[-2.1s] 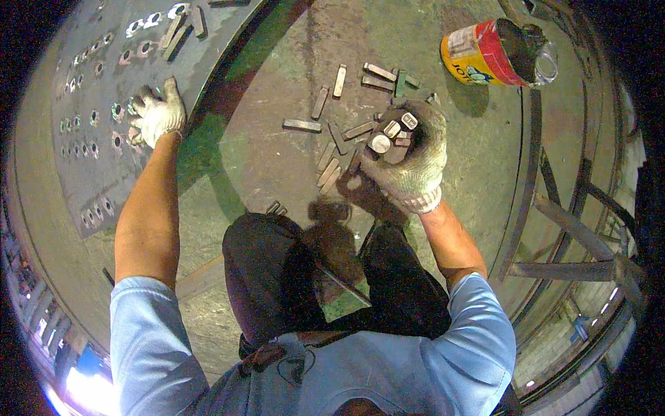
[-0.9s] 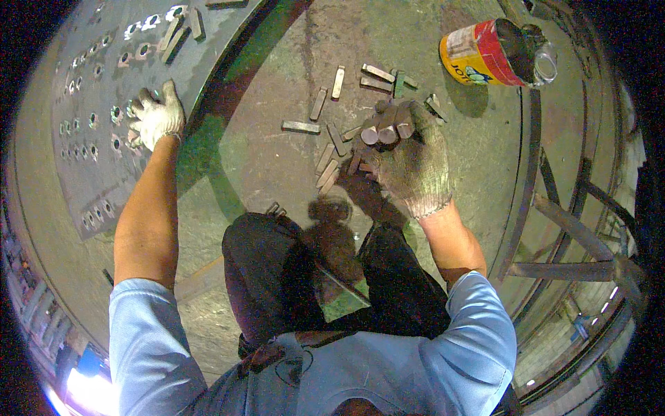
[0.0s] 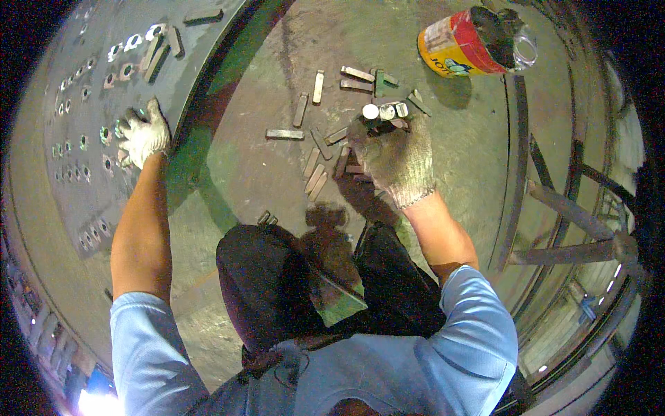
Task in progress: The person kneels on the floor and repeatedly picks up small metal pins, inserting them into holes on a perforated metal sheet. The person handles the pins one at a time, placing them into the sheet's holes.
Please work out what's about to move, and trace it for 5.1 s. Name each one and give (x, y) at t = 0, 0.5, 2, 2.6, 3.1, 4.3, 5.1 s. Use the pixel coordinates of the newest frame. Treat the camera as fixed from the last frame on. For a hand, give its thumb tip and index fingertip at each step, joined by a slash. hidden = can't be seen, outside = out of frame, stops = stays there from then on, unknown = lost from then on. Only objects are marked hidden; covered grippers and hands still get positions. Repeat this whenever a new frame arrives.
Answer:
bunch of three steel punches: (387, 113) (499, 61) hidden hidden hidden hidden hidden
bunch of three steel punches: hidden (383, 125) (381, 131) (360, 112) (366, 119) (348, 130) (338, 137)
right hand: (397, 111)/(383, 113) (507, 56)/(509, 58) (390, 120)/(391, 112) (357, 127)/(376, 90) (358, 137)/(373, 101) (344, 150)/(360, 107) (335, 160)/(347, 115)

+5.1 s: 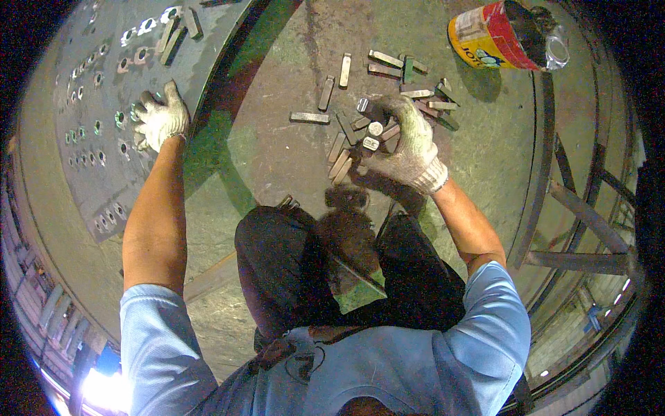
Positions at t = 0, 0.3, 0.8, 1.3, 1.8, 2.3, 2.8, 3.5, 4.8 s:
bunch of three steel punches: (372, 127) (379, 121) (392, 111) (404, 102) (552, 43) hidden hidden hidden hidden
bunch of three steel punches: (339, 162) (339, 162) (339, 162) (339, 162) (339, 162) (339, 162) (335, 158) (332, 173) (371, 140)
right hand: (363, 148)/(377, 102) (378, 134)/(371, 117) (413, 92)/(387, 95) (428, 93)/(404, 89) (541, 34)/(559, 50) (429, 135)/(437, 128) (343, 173)/(332, 159) (337, 170)/(339, 164) (362, 161)/(374, 116)

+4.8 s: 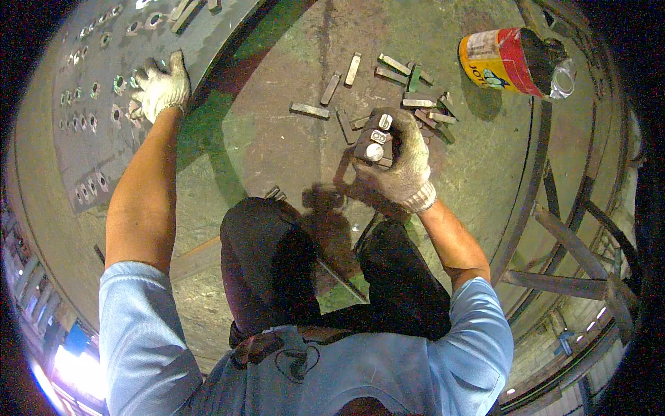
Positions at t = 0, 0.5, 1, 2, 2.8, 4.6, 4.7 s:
bunch of three steel punches: (378, 137) (388, 124) (402, 121) hidden hidden hidden hidden
right hand: (361, 159)/(380, 116) (415, 102)/(409, 128) (418, 104)/(414, 117) (471, 114)/(478, 114) (387, 144)/(410, 135) (386, 146)/(421, 107) (387, 146)/(421, 107)

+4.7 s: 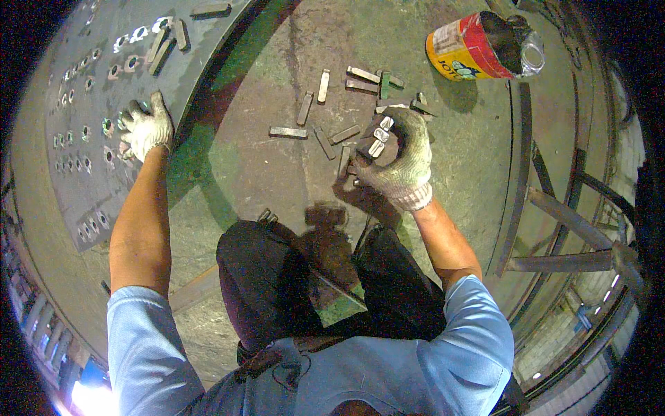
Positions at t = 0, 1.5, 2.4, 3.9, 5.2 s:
bunch of three steel punches: (364, 174) (364, 174) (364, 174) (359, 177) (364, 142)
right hand: (361, 156)/(387, 113) (429, 121)/(439, 112) (389, 123)/(399, 115) (360, 184)/(369, 166) (349, 160)/(376, 118)

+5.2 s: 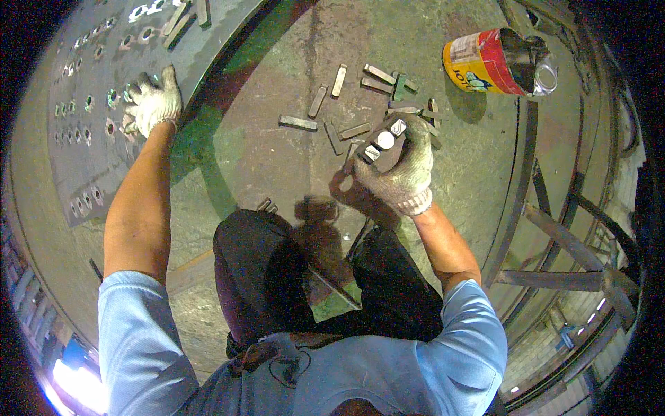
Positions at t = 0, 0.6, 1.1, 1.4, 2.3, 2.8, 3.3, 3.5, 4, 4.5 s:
bunch of three steel punches: (384, 140) (381, 140) (388, 129) (391, 133) (529, 77) hidden hidden hidden hidden hidden
right hand: (362, 157)/(394, 118) (360, 156)/(392, 113) (405, 122)/(401, 132) (414, 116)/(411, 137) (507, 82)/(518, 90) (386, 99)/(396, 88) (256, 1)/outside outside (195, 48)/(236, 5) (203, 33)/(231, 6)

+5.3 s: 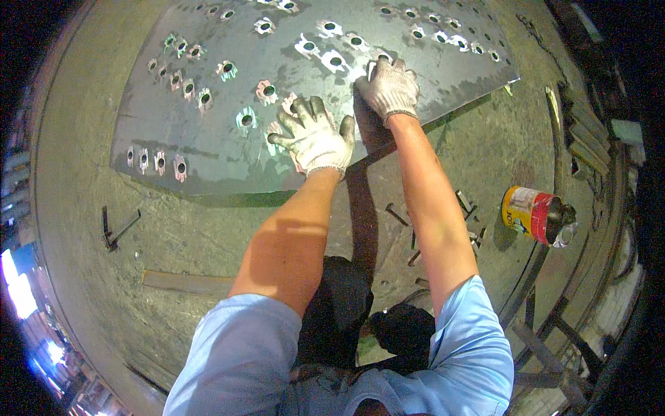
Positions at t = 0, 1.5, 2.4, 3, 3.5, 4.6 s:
bunch of four steel punches: (378, 71) (390, 108) stops
right hand: (363, 77)/(382, 57) (356, 117)/(407, 99) (352, 119)/(409, 104) (362, 116)/(400, 105) (354, 116)/(396, 106) (351, 119)/(407, 102)

